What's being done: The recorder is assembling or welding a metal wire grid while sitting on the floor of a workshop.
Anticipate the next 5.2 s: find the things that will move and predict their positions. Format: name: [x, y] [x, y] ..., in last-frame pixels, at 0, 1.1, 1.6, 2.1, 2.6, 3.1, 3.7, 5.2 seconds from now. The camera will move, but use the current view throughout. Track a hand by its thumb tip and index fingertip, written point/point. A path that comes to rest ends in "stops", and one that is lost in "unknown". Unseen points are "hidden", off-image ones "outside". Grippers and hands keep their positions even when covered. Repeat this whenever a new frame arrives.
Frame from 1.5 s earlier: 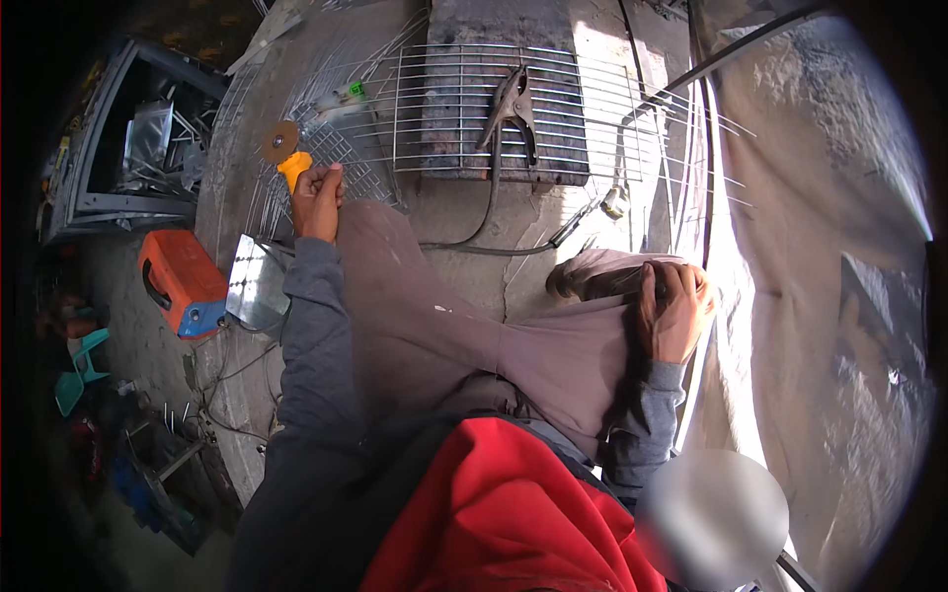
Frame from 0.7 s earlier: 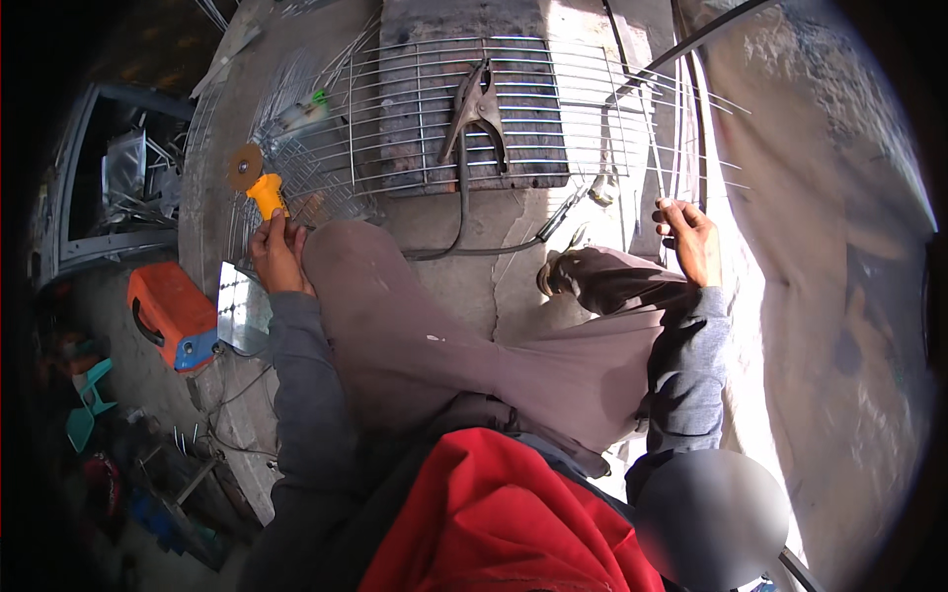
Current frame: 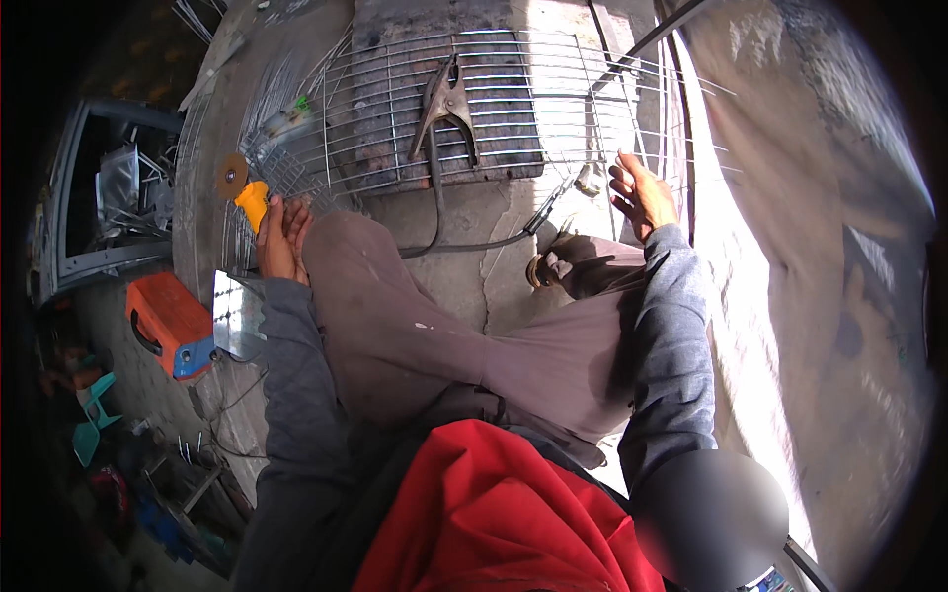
metal welding ground clamp: [446, 107] [446, 107] [450, 107] [539, 150] [587, 232] [589, 222] [569, 192] [562, 178]
thin straight metal rod: [471, 164] [451, 173] [438, 173] [465, 169] [472, 169] stops
right hand: [625, 155]/[620, 164] [527, 113]/[550, 123] [413, 140]/[498, 121] [516, 213]/[552, 182] [590, 248]/[574, 260] [570, 237]/[570, 256] [552, 210]/[567, 229] [538, 203]/[574, 207]

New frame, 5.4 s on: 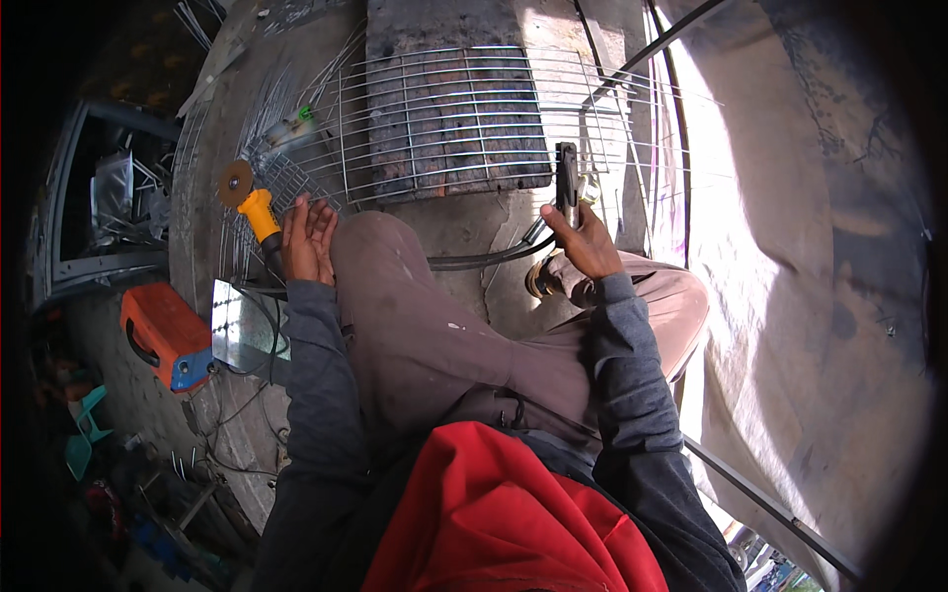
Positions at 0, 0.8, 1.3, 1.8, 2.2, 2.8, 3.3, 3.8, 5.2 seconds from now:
metal welding ground clamp: [566, 188] [564, 190] [569, 194] [574, 206] [569, 211] [568, 210] [568, 213] [563, 219] [564, 220]
right hand: [548, 211]/[579, 214] [548, 215]/[566, 224] [552, 220]/[570, 228] [552, 233]/[572, 240] [552, 238]/[568, 245] [549, 237]/[565, 243] [550, 240]/[564, 246] [547, 248]/[562, 250] [545, 250]/[561, 250]

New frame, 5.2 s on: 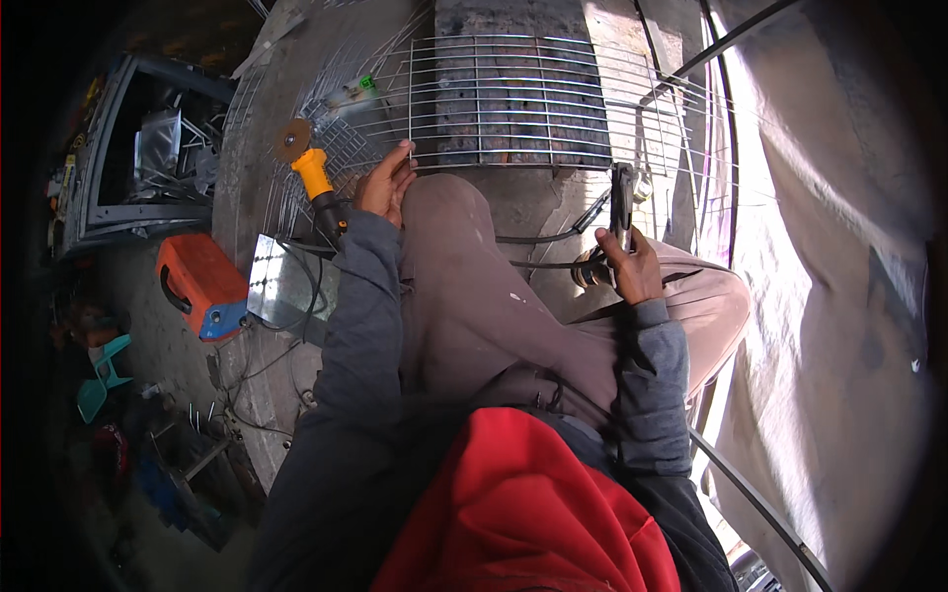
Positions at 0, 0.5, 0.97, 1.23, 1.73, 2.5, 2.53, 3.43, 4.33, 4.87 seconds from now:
thin straight metal rod: [548, 164] [549, 166] [541, 176] [541, 178] [543, 180] [544, 181] [544, 181] [544, 185] [546, 181] [530, 186]
left hand: [403, 147]/[411, 146] [406, 151]/[408, 148] [397, 159]/[401, 156] [398, 164]/[401, 159] [399, 165]/[400, 160] [401, 165]/[402, 160] [401, 166]/[402, 161] [307, 212]/[304, 211] [352, 170]/[349, 174] [255, 143]/[254, 150]
right hand: [602, 234]/[616, 238] [602, 239]/[624, 240] [598, 251]/[612, 254] [599, 253]/[618, 250] [599, 242]/[612, 247] [589, 243]/[616, 236] [588, 243]/[615, 236] [690, 215]/[685, 224] [696, 211]/[689, 222] [679, 192]/[672, 217]

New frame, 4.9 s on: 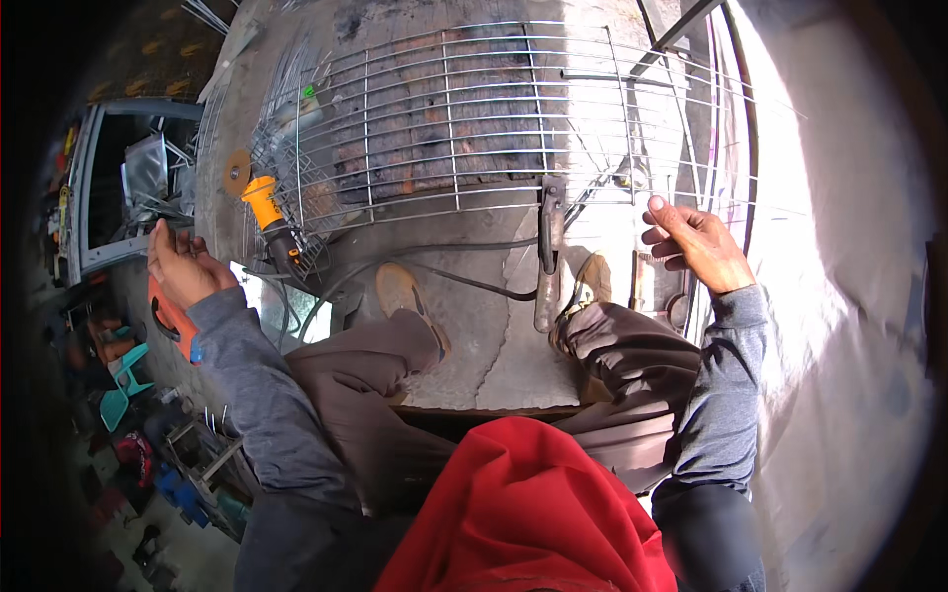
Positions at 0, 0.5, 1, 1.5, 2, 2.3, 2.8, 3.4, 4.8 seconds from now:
metal welding ground clamp: [550, 247] [550, 247] [555, 248] [560, 246] [526, 248] [514, 247] [516, 247] [516, 248] [487, 247]
thin straight metal rod: [456, 212] [476, 210] stops
left hand: [163, 225]/[168, 227] [453, 291]/[441, 284] [417, 220]/[438, 226] [424, 220]/[438, 225] [425, 219]/[438, 224] unknown
right hand: [660, 204]/[657, 231] [605, 254]/[616, 256] [533, 302]/[562, 290] [537, 303]/[564, 298] [510, 313]/[532, 303] [499, 317]/[531, 313] [494, 308]/[526, 288] [493, 308]/[523, 285] [464, 314]/[497, 292]

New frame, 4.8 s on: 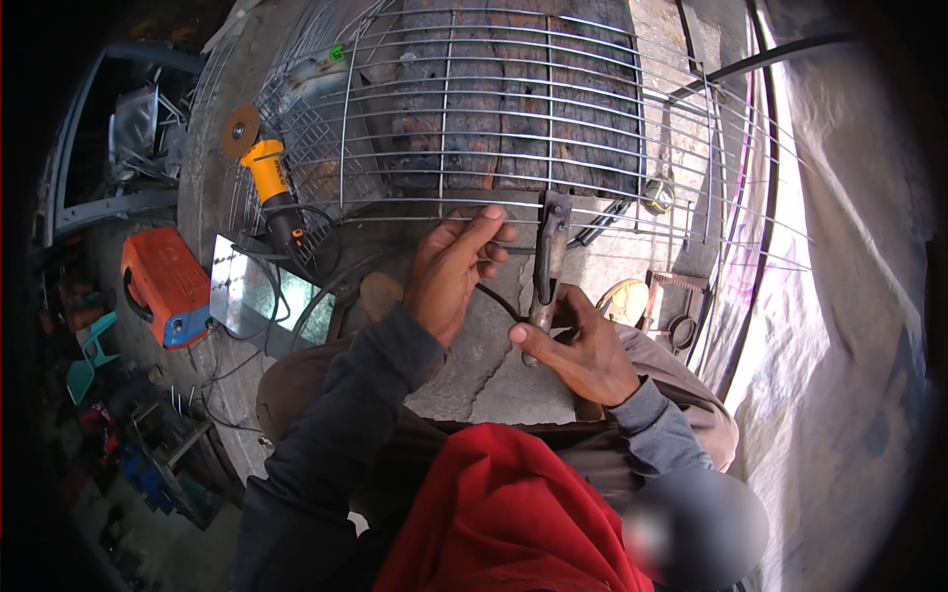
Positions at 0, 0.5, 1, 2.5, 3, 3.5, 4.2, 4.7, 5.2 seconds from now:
left hand: [490, 215]/[500, 223] [488, 216]/[501, 223] [487, 218]/[498, 222] [299, 202]/[304, 190] [315, 206]/[316, 190] [327, 211]/[328, 193] [354, 207]/[344, 197] [359, 203]/[347, 198] [360, 200]/[349, 197]
right hand: [520, 336]/[543, 309] [521, 336]/[540, 300] [524, 340]/[553, 286] [726, 233]/[712, 225] [720, 232]/[706, 227] [711, 231]/[698, 230] [704, 228]/[694, 234] [700, 226]/[693, 232] [695, 228]/[680, 237]

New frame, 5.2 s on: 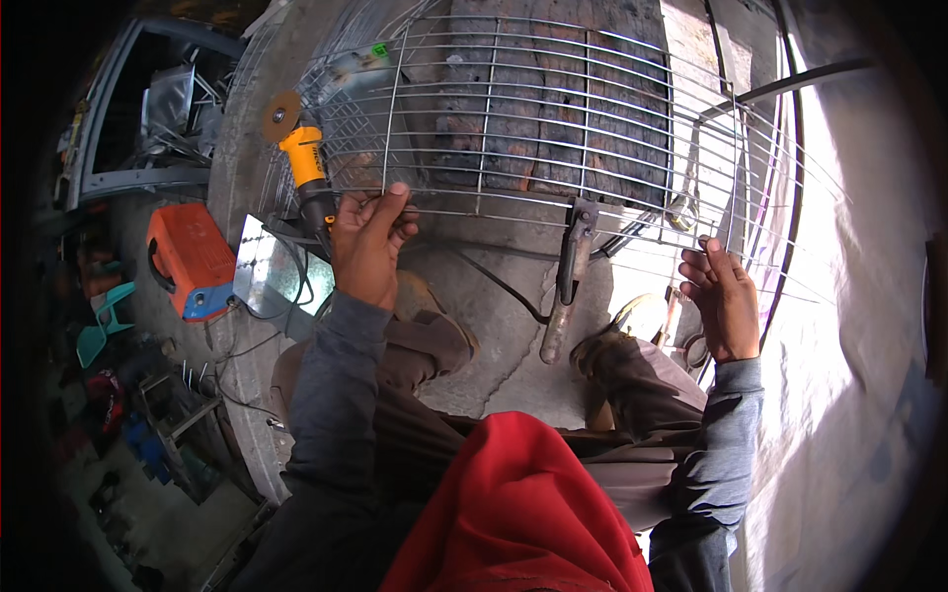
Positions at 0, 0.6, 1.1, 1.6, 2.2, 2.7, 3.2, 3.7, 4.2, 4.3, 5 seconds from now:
thin straight metal rod: [566, 225] [565, 226] [565, 227] [562, 231] [561, 234] [564, 233] [544, 249] [564, 232] [560, 232] stops
left hand: [398, 191]/[387, 187] [392, 194]/[383, 188] [523, 236]/[532, 232] [533, 229]/[540, 231] [525, 232]/[533, 232] [544, 255]/[541, 253] [294, 192]/[313, 203] [347, 192]/[350, 184] [354, 199]/[355, 182] stops
right hand: [716, 244]/[702, 252] [536, 337]/[558, 301] [537, 334]/[555, 311] [536, 334]/[560, 310] [532, 334]/[553, 307] [542, 334]/[574, 280] [749, 275]/[731, 285] [731, 259]/[719, 259] [730, 258]/[718, 254] stops

